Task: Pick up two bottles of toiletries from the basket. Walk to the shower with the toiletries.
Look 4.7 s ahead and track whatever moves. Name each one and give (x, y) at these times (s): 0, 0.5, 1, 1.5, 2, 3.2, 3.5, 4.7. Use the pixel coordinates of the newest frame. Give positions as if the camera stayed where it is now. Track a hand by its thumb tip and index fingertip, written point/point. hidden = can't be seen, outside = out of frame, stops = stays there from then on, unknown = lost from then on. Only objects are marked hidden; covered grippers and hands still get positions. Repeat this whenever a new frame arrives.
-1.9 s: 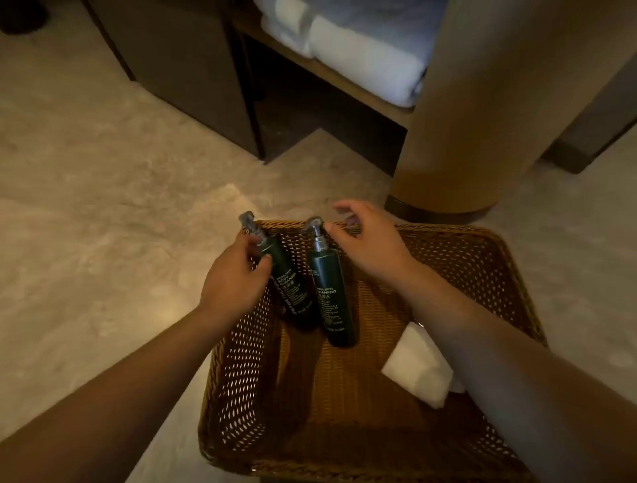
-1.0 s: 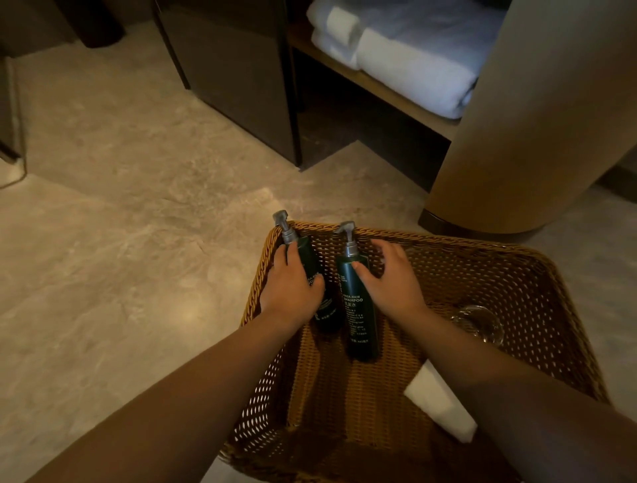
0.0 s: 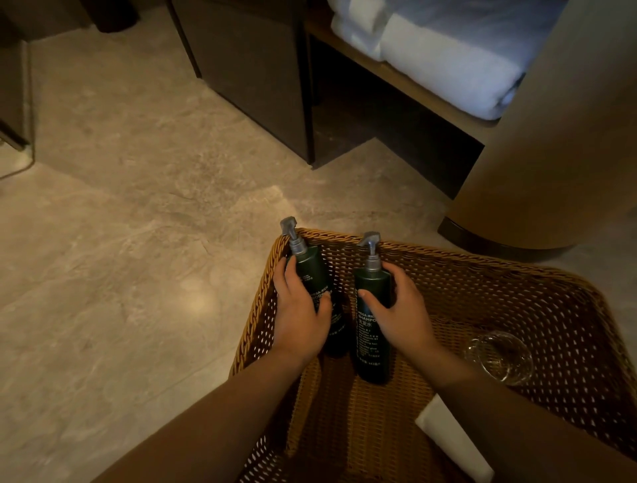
green body cleanser pump bottle: (317, 293) (336, 297) (347, 296) (337, 293) (362, 290) hidden hidden hidden
green shampoo pump bottle: (373, 317) (386, 319) (389, 316) (388, 313) (410, 285) hidden hidden hidden
left hand: (327, 291)/(294, 252) (347, 289)/(320, 248) (364, 290)/(340, 245) (359, 278)/(337, 235) (385, 259)/(372, 212) unknown
right hand: (359, 291)/(377, 262) (378, 299)/(390, 268) (377, 301)/(400, 262) (373, 299)/(392, 255) (404, 262)/(433, 211) unknown

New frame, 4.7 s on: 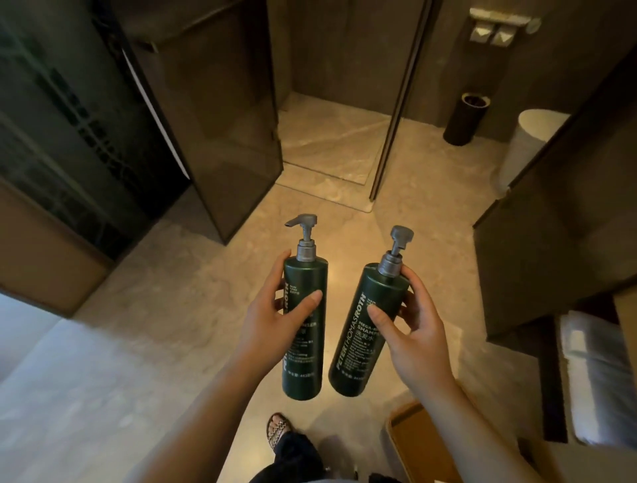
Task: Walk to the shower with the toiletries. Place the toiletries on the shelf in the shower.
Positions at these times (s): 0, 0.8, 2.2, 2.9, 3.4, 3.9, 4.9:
green body cleanser pump bottle: (304, 321) (296, 161) (311, 20) outside outside outside outside
green shampoo pump bottle: (367, 323) (355, 160) (344, 18) outside outside outside outside
left hand: (319, 297)/(291, 246) (301, 145)/(281, 121) (313, 9)/outside outside outside outside outside
right hand: (371, 310)/(398, 266) (358, 155)/(375, 123) (345, 12)/(358, 1) outside outside outside outside

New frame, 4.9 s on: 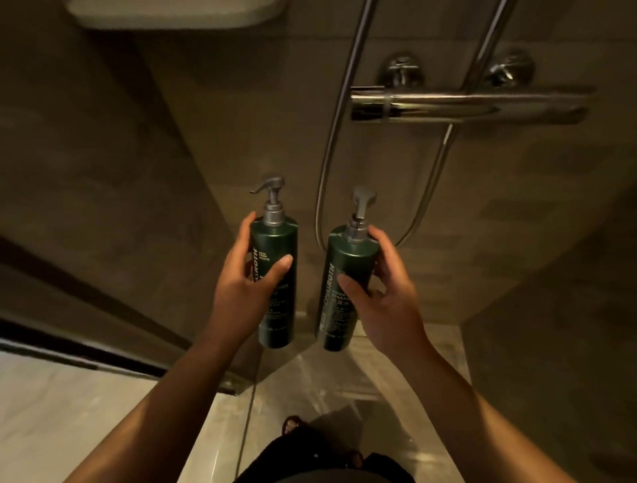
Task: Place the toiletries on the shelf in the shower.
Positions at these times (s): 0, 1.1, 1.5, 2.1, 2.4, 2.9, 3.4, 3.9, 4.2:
green body cleanser pump bottle: (275, 276) (203, 191) (239, 125) outside outside outside outside outside outside
green shampoo pump bottle: (345, 281) (274, 164) (311, 93) outside outside outside outside outside outside
left hand: (289, 259)/(256, 210) (210, 165)/(153, 116) (241, 84)/(156, 27) outside unknown
right hand: (339, 279)/(362, 227) (265, 165)/(273, 90) (297, 77)/outside outside outside outside outside outside outside

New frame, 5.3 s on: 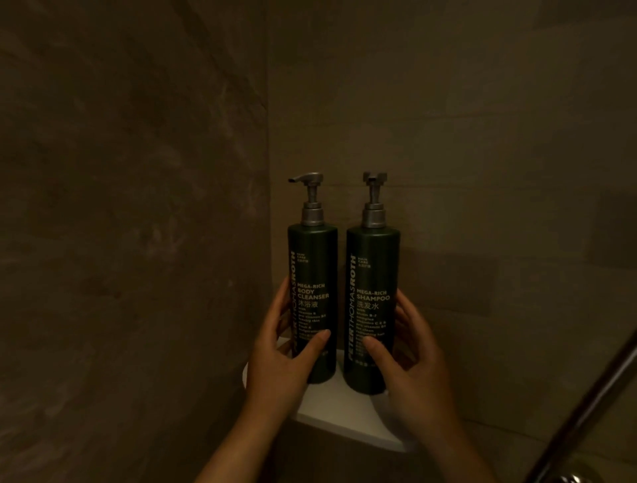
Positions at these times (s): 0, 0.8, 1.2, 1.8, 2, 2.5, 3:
left hand: (329, 334)/(292, 277) (319, 335)/(290, 288) (319, 338)/(289, 289) (321, 333)/(292, 289) (311, 324)/(291, 287) (314, 330)/(295, 290) (314, 330)/(297, 291)
right hand: (366, 342)/(395, 288) (360, 336)/(390, 283) (349, 335)/(382, 280) (347, 337)/(384, 284) stops

